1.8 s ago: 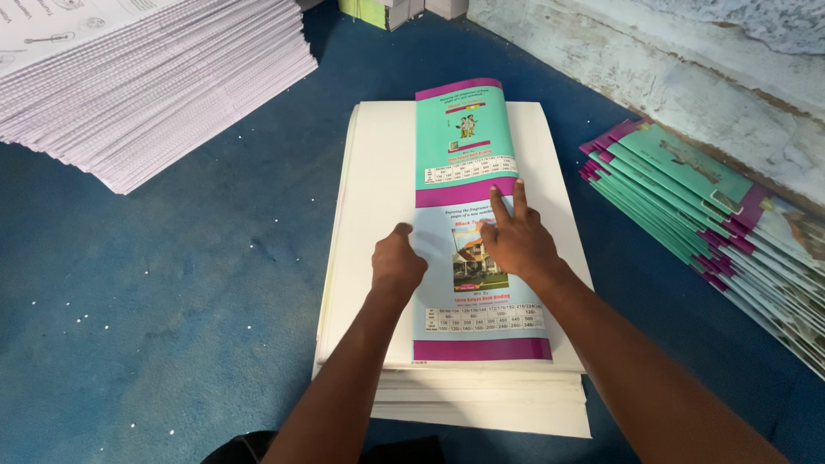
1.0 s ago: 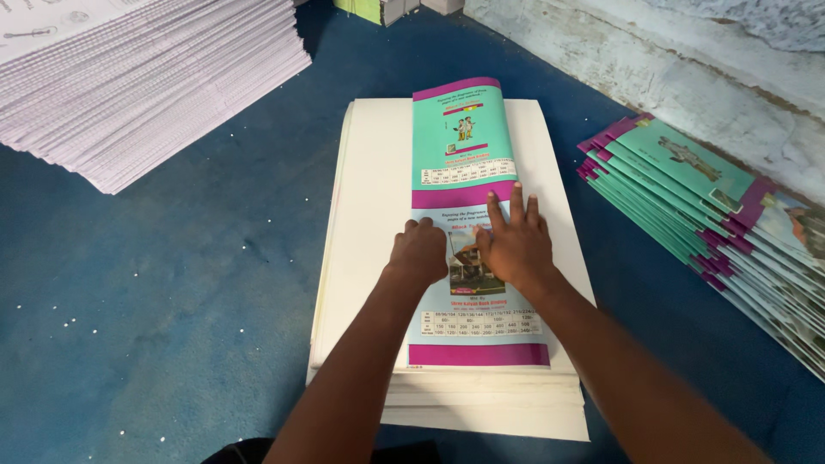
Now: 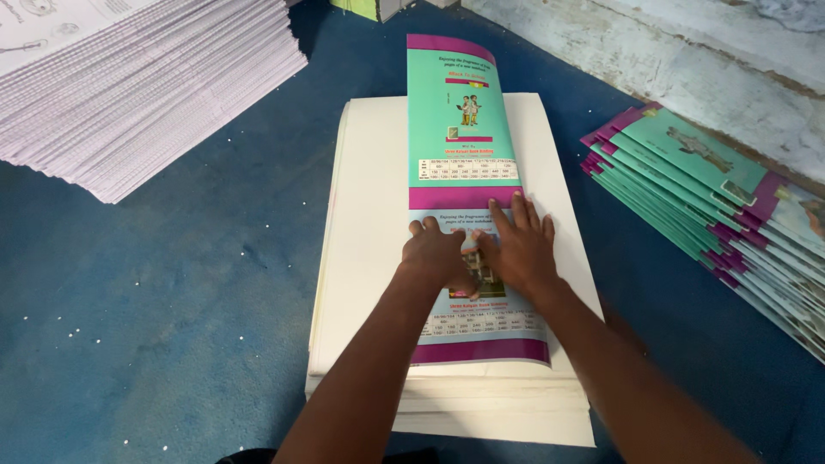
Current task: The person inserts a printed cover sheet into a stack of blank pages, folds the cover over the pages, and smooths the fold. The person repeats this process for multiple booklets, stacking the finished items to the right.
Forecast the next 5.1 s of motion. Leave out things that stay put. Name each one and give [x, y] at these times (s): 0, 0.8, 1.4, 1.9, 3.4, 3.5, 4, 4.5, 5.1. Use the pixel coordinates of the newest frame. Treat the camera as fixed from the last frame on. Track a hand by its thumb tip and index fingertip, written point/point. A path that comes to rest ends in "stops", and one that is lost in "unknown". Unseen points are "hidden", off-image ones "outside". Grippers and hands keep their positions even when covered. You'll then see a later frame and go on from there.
brown wooden creasing block: [621, 326] [612, 324] [607, 253] [524, 267] [509, 149] [509, 143] [502, 111] [504, 94] [504, 129]
left hand: [469, 300]/[457, 239] [462, 299]/[453, 235] [455, 298]/[449, 233] [457, 300]/[450, 234] [470, 326]/[455, 247] [470, 329]/[456, 248] [471, 332]/[453, 251] [471, 329]/[452, 250] [466, 326]/[450, 245]
right hand: [477, 234]/[495, 201] [596, 300]/[600, 280] [600, 264]/[610, 250] [536, 277]/[511, 247] [519, 167]/[509, 137] [519, 162]/[511, 132] [513, 134]/[508, 102] [497, 96]/[512, 90] [513, 144]/[501, 121]

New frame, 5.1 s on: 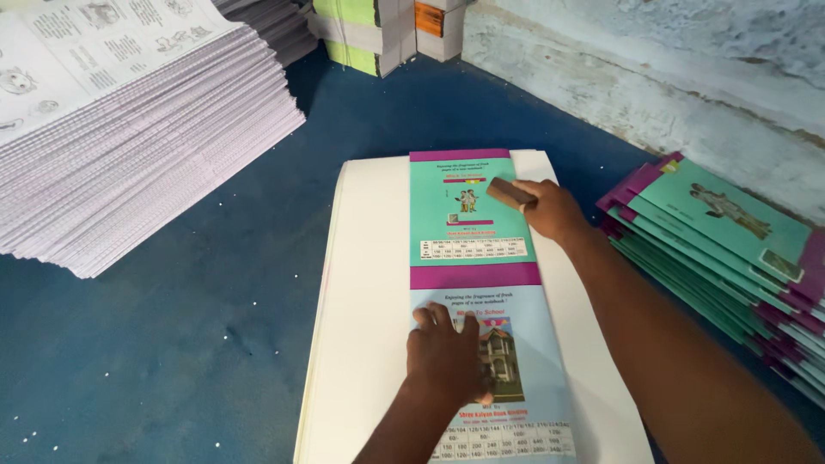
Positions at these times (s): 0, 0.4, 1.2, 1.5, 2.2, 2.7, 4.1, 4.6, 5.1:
teal and purple booklet cover with pages: [477, 284] [479, 288] [479, 292] [480, 294] [480, 295] [482, 297] [547, 306] [643, 272] outside
brown wooden creasing block: [518, 197] [524, 234] [551, 339] [565, 389] outside outside outside stops
left hand: [485, 407]/[465, 315] [480, 405]/[465, 312] [477, 391]/[465, 305] [480, 393]/[465, 304] [482, 391]/[464, 301] [481, 392]/[463, 301] [560, 397]/[535, 330] [528, 354]/[501, 321] [528, 370]/[503, 328]
right hand: [526, 204]/[513, 181] [534, 240]/[517, 215] [549, 331]/[525, 301] [561, 375]/[532, 343] outside/[554, 449] outside/[562, 426] [606, 353]/[603, 345] [729, 298]/[723, 272] outside

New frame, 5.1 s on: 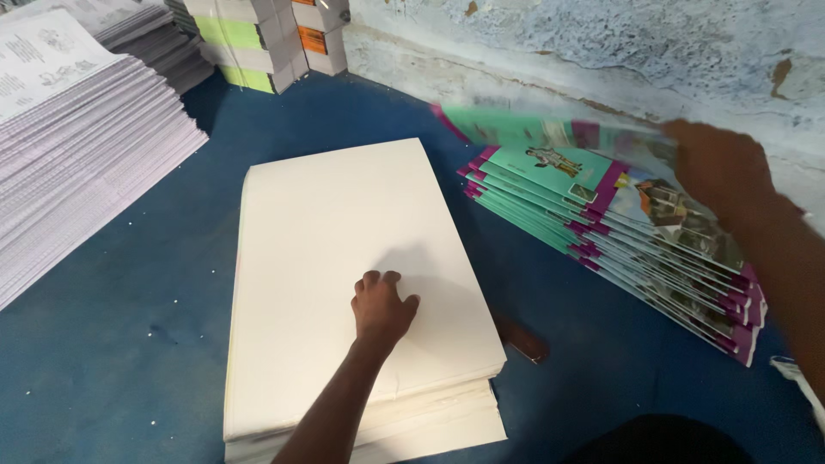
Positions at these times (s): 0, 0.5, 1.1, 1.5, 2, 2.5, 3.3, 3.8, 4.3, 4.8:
teal and purple booklet cover with pages: [599, 139] [627, 200] [621, 194] stops
teal and purple booklet cover with pages: [355, 262] [355, 262] [355, 262] [355, 262] [358, 259] [360, 255] [361, 255] [368, 263] [385, 263] [388, 265]
left hand: [414, 302]/[393, 276] [414, 306]/[395, 279] [414, 305]/[394, 278] [403, 319]/[392, 278] [399, 328]/[383, 294] [392, 317]/[376, 289] [266, 304]/[252, 296] [293, 313]/[274, 299] [329, 306]/[307, 290] [330, 303]/[320, 277]
right hand: [682, 148]/[667, 131] [696, 252]/[679, 236] [620, 243]/[615, 226] [493, 260]/[512, 244] [465, 295]/[485, 273] [465, 276]/[466, 268] [481, 276]/[482, 254] [490, 262]/[482, 240] [477, 255]/[477, 227] [436, 277]/[441, 239]

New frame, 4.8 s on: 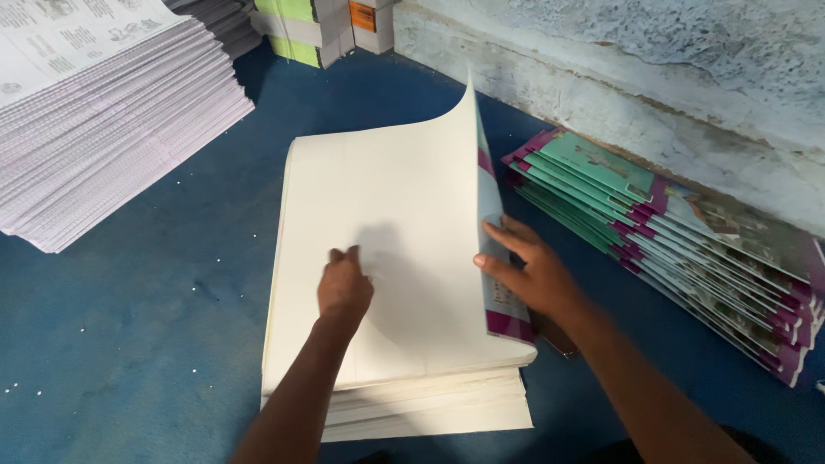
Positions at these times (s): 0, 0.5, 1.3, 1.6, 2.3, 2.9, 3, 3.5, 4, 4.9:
teal and purple booklet cover with pages: [445, 242] [445, 212] [401, 213] [401, 216] [398, 224] [395, 225] [394, 225] [393, 225] [395, 225] [398, 231]
left hand: [364, 279]/[356, 253] [383, 247]/[387, 251] [374, 249]/[374, 265] [368, 247]/[372, 260] [368, 275]/[340, 263] [363, 276]/[340, 265] [363, 276]/[340, 264] [357, 277]/[341, 266] [350, 274]/[346, 258] [394, 292]/[378, 259]
right hand: [478, 263]/[485, 226] [440, 279]/[427, 245] [407, 246]/[411, 211] [411, 234]/[429, 194] [401, 247]/[418, 205] [399, 253]/[415, 208] [399, 254]/[414, 208] [398, 255]/[414, 210] [398, 257]/[415, 212] [398, 264]/[419, 212]

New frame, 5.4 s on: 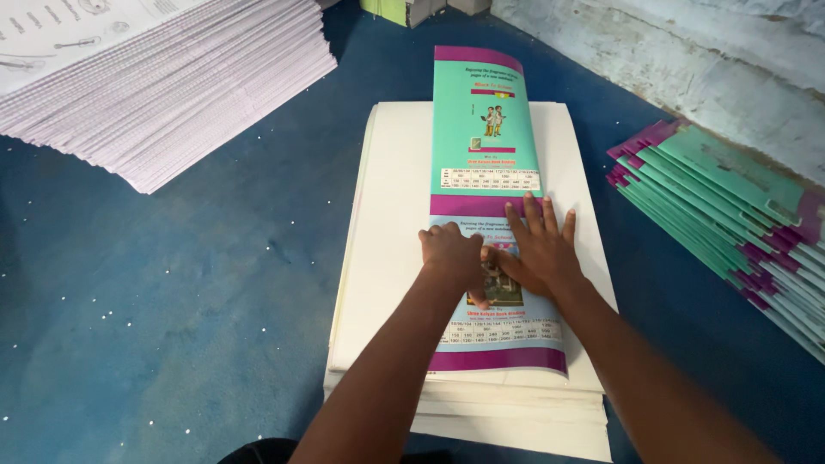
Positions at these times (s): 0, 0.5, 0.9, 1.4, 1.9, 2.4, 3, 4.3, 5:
brown wooden creasing block: hidden [647, 359] [652, 359] [656, 308] [580, 272] [558, 259] [544, 187] [530, 110] [529, 111]
left hand: [481, 311]/[470, 247] [480, 309]/[472, 246] [483, 308]/[474, 247] [484, 310]/[477, 245] [481, 309]/[474, 245] [480, 310]/[472, 246] [484, 311]/[474, 237] [480, 294]/[473, 236] [483, 287]/[476, 236]
right hand: [485, 254]/[511, 204] [556, 244]/[554, 222] [634, 334]/[637, 309] [643, 313]/[651, 300] [587, 283]/[568, 246] [563, 269]/[545, 240] [554, 203]/[539, 177] [538, 129]/[537, 104] [540, 128]/[533, 106]

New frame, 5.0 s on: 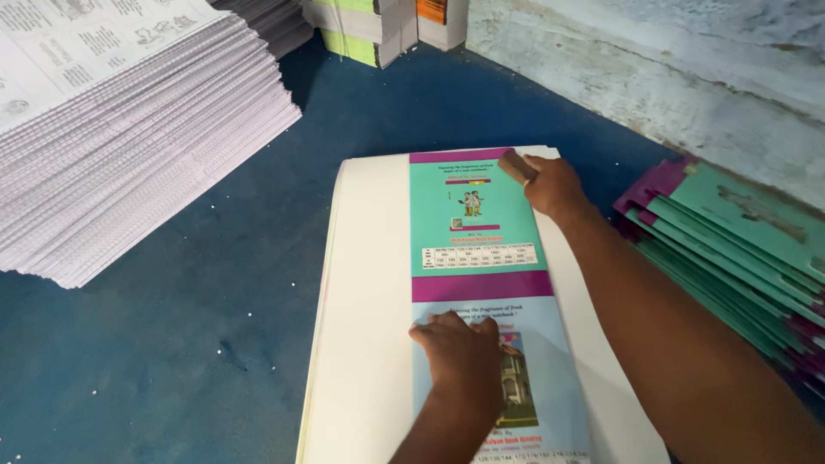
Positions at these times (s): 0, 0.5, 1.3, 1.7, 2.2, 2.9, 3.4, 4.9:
teal and purple booklet cover with pages: [483, 293] [487, 299] [489, 306] [489, 308] [490, 310] [490, 311] [492, 311] [645, 290]
brown wooden creasing block: [522, 170] [535, 222] [559, 322] [579, 388] outside outside [713, 432] outside
left hand: [486, 398]/[472, 326] [488, 432]/[465, 336] [488, 431]/[475, 333] [487, 430]/[472, 335] [487, 434]/[474, 333] [486, 435]/[475, 331] [487, 433]/[478, 331] [585, 393]/[521, 333]
right hand: [533, 179]/[523, 155] [544, 224]/[529, 199] [562, 317]/[543, 285] [581, 376]/[551, 341] outside/[577, 443] outside [685, 409]/[684, 378] [762, 334]/[764, 297]

